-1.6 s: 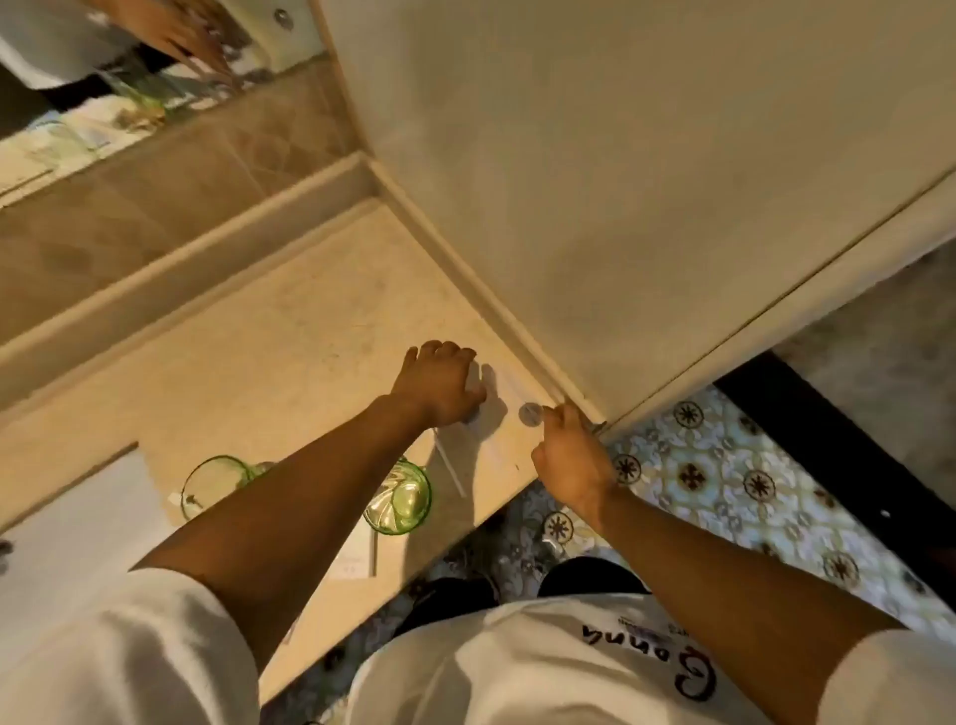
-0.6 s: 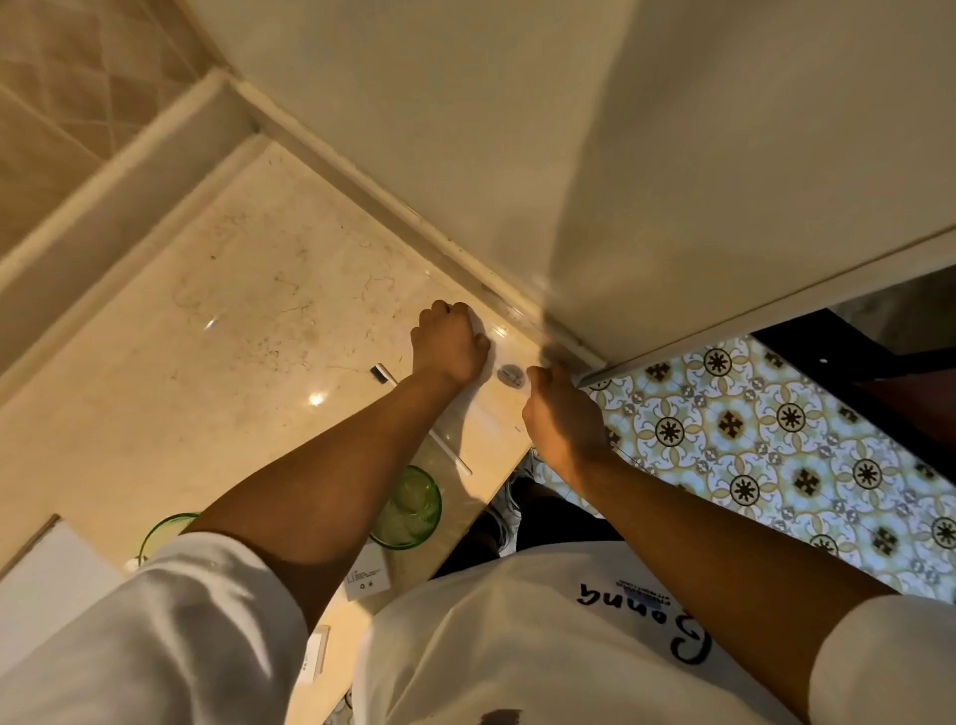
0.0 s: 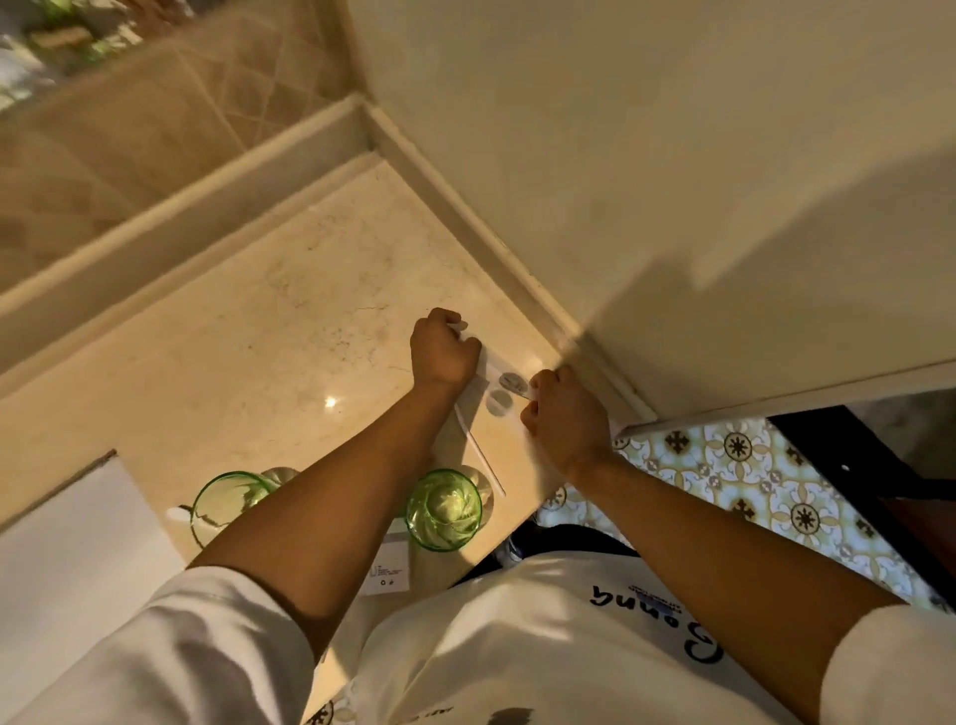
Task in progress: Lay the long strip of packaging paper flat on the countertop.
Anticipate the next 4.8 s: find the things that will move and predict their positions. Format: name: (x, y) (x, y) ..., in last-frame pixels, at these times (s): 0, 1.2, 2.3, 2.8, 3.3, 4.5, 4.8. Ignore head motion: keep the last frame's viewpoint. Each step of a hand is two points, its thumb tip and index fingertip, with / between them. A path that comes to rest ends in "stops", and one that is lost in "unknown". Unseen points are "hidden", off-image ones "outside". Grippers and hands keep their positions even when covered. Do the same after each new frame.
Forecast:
long translucent packaging strip: (500, 371) (390, 294) (410, 214) (411, 216) (410, 208) stops
left hand: (468, 339)/(457, 321) (345, 263)/(344, 265) (398, 200)/(381, 212) (403, 218)/(386, 185) (404, 211)/(385, 179) (469, 379)/(457, 355) (468, 379)/(469, 350)
right hand: (535, 401)/(541, 389) (435, 318)/(440, 337) (445, 250)/(441, 247) (405, 280)/(420, 241) (387, 267)/(411, 230) (499, 425)/(522, 399) (504, 423)/(517, 411)

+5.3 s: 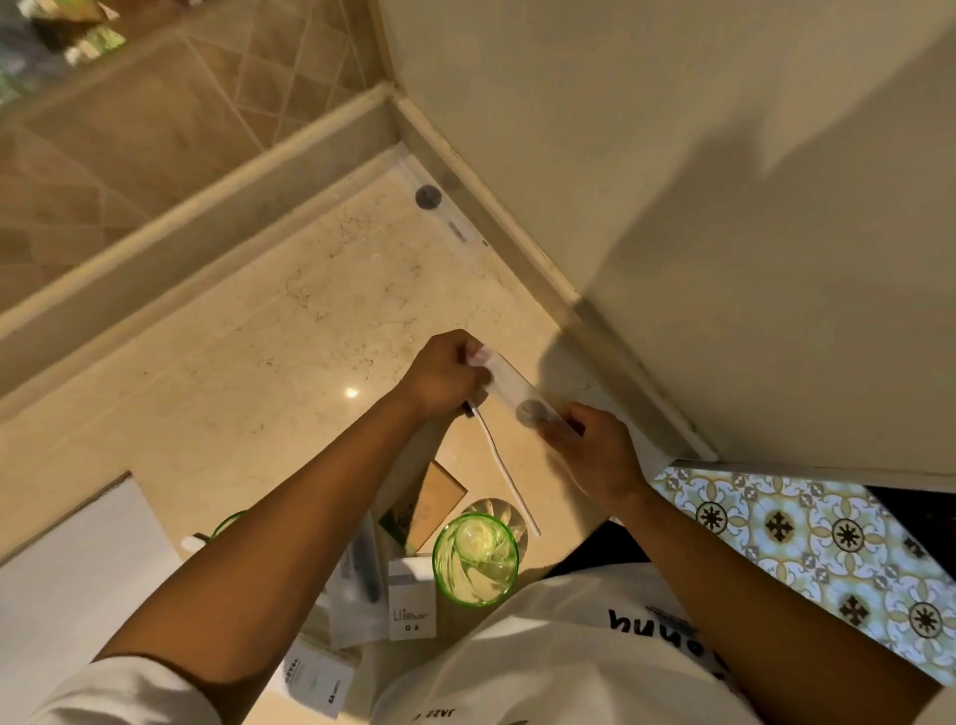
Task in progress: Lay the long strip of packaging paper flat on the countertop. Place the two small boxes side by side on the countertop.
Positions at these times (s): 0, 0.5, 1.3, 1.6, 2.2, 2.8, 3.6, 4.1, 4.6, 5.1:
long translucent packaging strip: (518, 395) (448, 311) (415, 259) (418, 262) (399, 236) (402, 233) (403, 226) stops
left hand: (476, 375)/(476, 361) (404, 269)/(394, 261) (390, 246)/(382, 229) (406, 260)/(391, 234) (388, 228)/(359, 193) (389, 228)/(363, 193) (391, 244)/(364, 213) (414, 337)/(401, 316) (395, 494)/(406, 488) (357, 619)/(359, 601)
right hand: (536, 414)/(560, 446) (480, 342)/(481, 346) (449, 293)/(452, 275) (444, 324)/(443, 289) (416, 300)/(419, 255) (418, 300)/(422, 256) (424, 302)/(424, 262) (485, 375)/(479, 356) (497, 473)/(487, 468) (409, 483)/(401, 487)

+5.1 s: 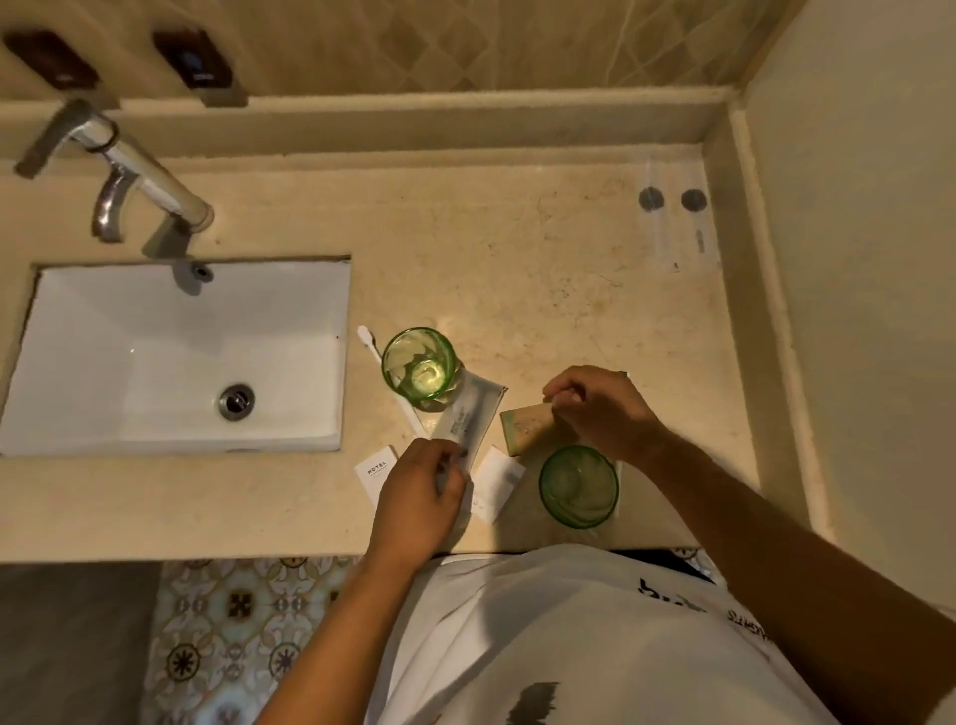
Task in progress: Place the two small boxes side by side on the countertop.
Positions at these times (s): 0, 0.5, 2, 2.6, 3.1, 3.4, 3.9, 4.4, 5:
small white box with grey stripe: (494, 484) (487, 492) (561, 302) (584, 197) (596, 178) (594, 162) stops
left hand: (457, 465)/(462, 454) (479, 512)/(463, 478) (555, 312)/(550, 296) (571, 209)/(564, 210) (574, 199)/(590, 190) (574, 181)/(596, 167) (584, 180)/(605, 166) (571, 169)/(571, 160) (392, 272)/(405, 265)
right hand: (560, 397)/(546, 397) (490, 449)/(494, 443) (577, 280)/(587, 261) (586, 221)/(607, 194) (596, 199)/(613, 178) (593, 184)/(610, 165) (598, 185)/(615, 165) (606, 199)/(625, 167) (475, 306)/(458, 286)

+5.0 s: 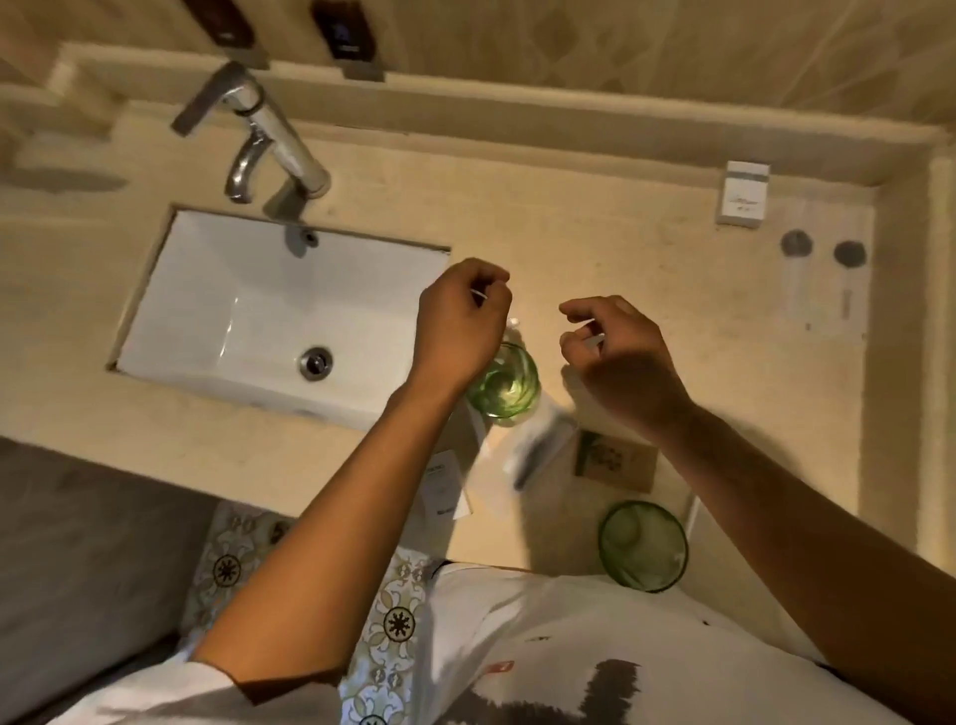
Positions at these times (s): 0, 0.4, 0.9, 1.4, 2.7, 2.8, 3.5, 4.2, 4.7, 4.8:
small white HOTEL box: (444, 486) (444, 486) (439, 486) (425, 447) (684, 229) (688, 223) (690, 226) (705, 186) stops
left hand: (495, 286)/(509, 279) (382, 453)/(391, 442) (411, 503)/(425, 486) (412, 455)/(412, 439) (674, 245)/(670, 224) (678, 238)/(676, 216) (681, 259)/(697, 222) (704, 212)/(710, 181) stops
right hand: (572, 336)/(559, 310) (448, 455)/(435, 442) (454, 495)/(455, 460) (436, 458)/(437, 449) (692, 257)/(705, 220) (693, 252)/(709, 217) (752, 214)/(763, 181) (734, 209)/(753, 183) stops

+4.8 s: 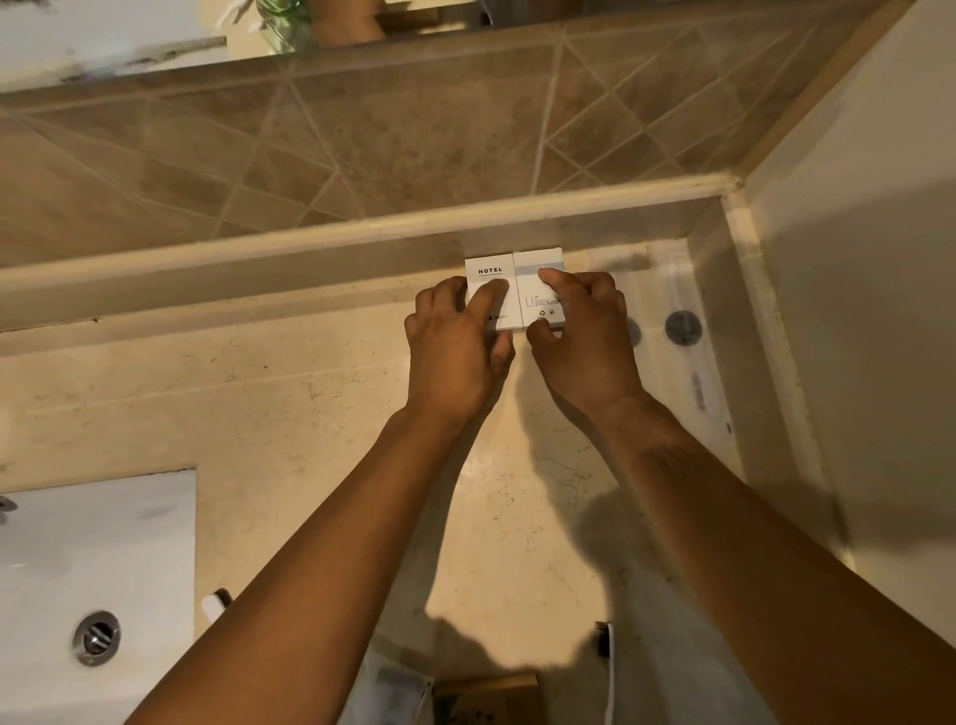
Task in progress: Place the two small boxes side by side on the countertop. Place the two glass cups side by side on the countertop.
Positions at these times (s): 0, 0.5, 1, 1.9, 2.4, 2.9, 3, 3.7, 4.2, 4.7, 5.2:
green glass cup: outside outside outside outside outside outside outside (275, 625) (315, 368) (341, 290) (338, 289)
left hand: (505, 332)/(494, 282) (511, 357)/(473, 284) (464, 563)/(435, 481) outside outside outside outside (257, 707)/(198, 565) (307, 429)/(279, 336) (337, 349)/(314, 277) (341, 344)/(320, 275)
right hand: (535, 315)/(548, 268) (535, 338)/(558, 280) (524, 535)/(563, 450) outside outside outside outside (341, 680)/(336, 546) (353, 420)/(354, 374) (382, 340)/(381, 292) (380, 335)/(379, 285)

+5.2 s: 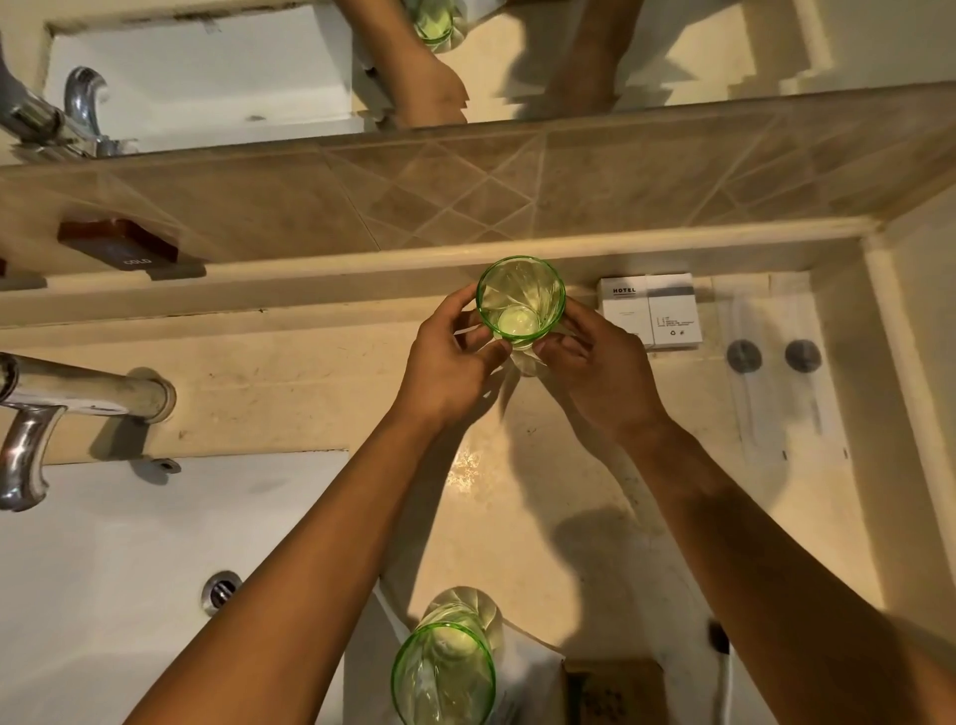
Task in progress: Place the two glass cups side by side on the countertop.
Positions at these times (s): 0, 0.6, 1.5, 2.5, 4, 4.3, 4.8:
green glass cup: (520, 303) (499, 303) stops
green glass cup: (444, 673) (444, 673) (444, 673) (444, 673) (372, 334) (378, 318) (380, 311)
left hand: (503, 351)/(491, 288) (484, 348)/(465, 284) (471, 349)/(452, 286) (355, 655)/(383, 624) (361, 386)/(343, 332) (367, 359)/(354, 312) (376, 366)/(357, 307)
right hand: (543, 345)/(542, 300) (519, 341)/(525, 295) (511, 340)/(517, 297) (524, 652)/(499, 595) (394, 377)/(388, 329) (389, 358)/(412, 307) (393, 351)/(414, 299)

